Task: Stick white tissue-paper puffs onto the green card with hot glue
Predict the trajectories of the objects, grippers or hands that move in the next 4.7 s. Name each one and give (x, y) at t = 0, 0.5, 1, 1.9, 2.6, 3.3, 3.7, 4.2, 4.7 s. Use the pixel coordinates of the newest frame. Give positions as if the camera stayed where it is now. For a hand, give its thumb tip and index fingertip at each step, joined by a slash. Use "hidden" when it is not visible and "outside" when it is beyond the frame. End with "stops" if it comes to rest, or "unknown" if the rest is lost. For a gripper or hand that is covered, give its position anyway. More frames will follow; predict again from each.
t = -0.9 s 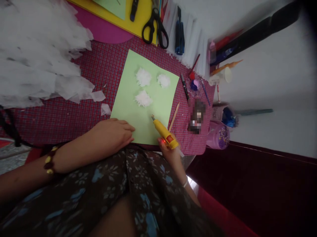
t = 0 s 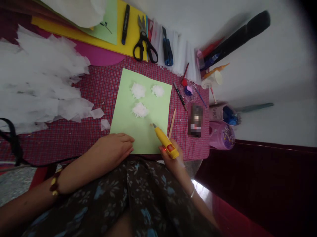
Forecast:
left hand: (133, 146)/(130, 150) (131, 146)/(129, 150) (131, 147)/(129, 149) (128, 150)/(129, 150) stops
right hand: (160, 147)/(164, 149) (159, 147)/(162, 147) (159, 148)/(163, 150) (161, 145)/(163, 142) (161, 149)/(163, 146) (161, 146)/(164, 146) (162, 147)/(163, 144) (161, 147)/(163, 148) (160, 147)/(162, 147)

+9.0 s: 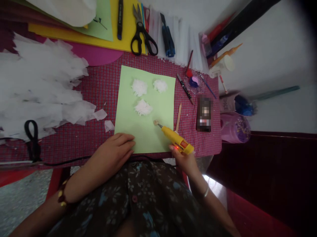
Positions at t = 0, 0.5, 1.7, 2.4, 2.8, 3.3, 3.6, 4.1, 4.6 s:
yellow hot glue gun: (177, 140) (177, 140) (177, 141) (168, 147) (183, 135) (177, 138) stops
right hand: (169, 145)/(171, 144) (169, 145)/(172, 144) (169, 146)/(170, 143) (166, 150)/(169, 152) (180, 140)/(175, 143) (170, 143)/(174, 145) (171, 145)/(172, 141) (169, 145)/(172, 142) (169, 145)/(172, 144)

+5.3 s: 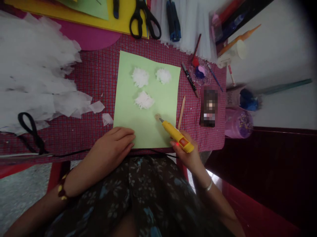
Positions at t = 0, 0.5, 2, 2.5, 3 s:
yellow hot glue gun: (177, 136) hidden (80, 206) hidden hidden
left hand: (133, 144)/(136, 139) (133, 144)/(136, 140) (107, 185)/(105, 163) outside unknown

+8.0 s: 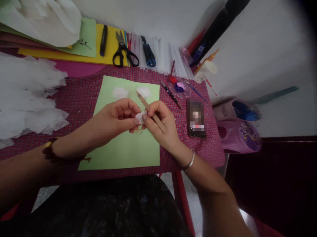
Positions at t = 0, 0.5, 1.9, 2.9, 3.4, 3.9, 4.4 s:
pointed wooden stick: (152, 113) (149, 114) (156, 114) (169, 106) (167, 108) (155, 114) (161, 110)
small white tissue piece: (141, 118) (141, 119) (137, 125) stops
left hand: (143, 122)/(139, 119) (137, 122)/(136, 126) (134, 127)/(136, 128) (135, 125)/(133, 127) (134, 131)/(135, 131) (135, 132)/(133, 134) (133, 126)/(131, 130)
right hand: (138, 118)/(151, 116) (142, 119)/(150, 117) (146, 114)/(144, 122) (164, 102)/(156, 113) (160, 106)/(151, 115) (147, 113)/(143, 121) (155, 107)/(150, 117)

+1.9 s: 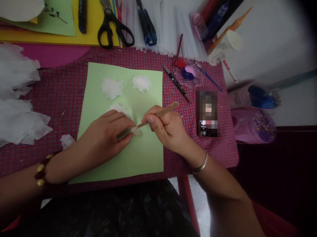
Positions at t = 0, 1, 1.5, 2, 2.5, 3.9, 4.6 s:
pointed wooden stick: (158, 115) (176, 105) (173, 108) (157, 115) (164, 110) (169, 105) (146, 125)
small white tissue piece: (67, 142) (67, 142) (67, 142) (67, 142) (67, 142) (69, 145) (130, 137)
left hand: (132, 131)/(134, 131) (133, 128)/(130, 131) (132, 137)/(133, 135) (133, 136)/(131, 139) (131, 128)/(129, 132) (64, 143)/(71, 143) (132, 132)/(127, 134)
right hand: (144, 118)/(143, 125) (169, 101)/(158, 115) (163, 107)/(152, 117) (146, 117)/(142, 124) (156, 108)/(151, 119) (166, 97)/(160, 108) (130, 140)/(141, 130)

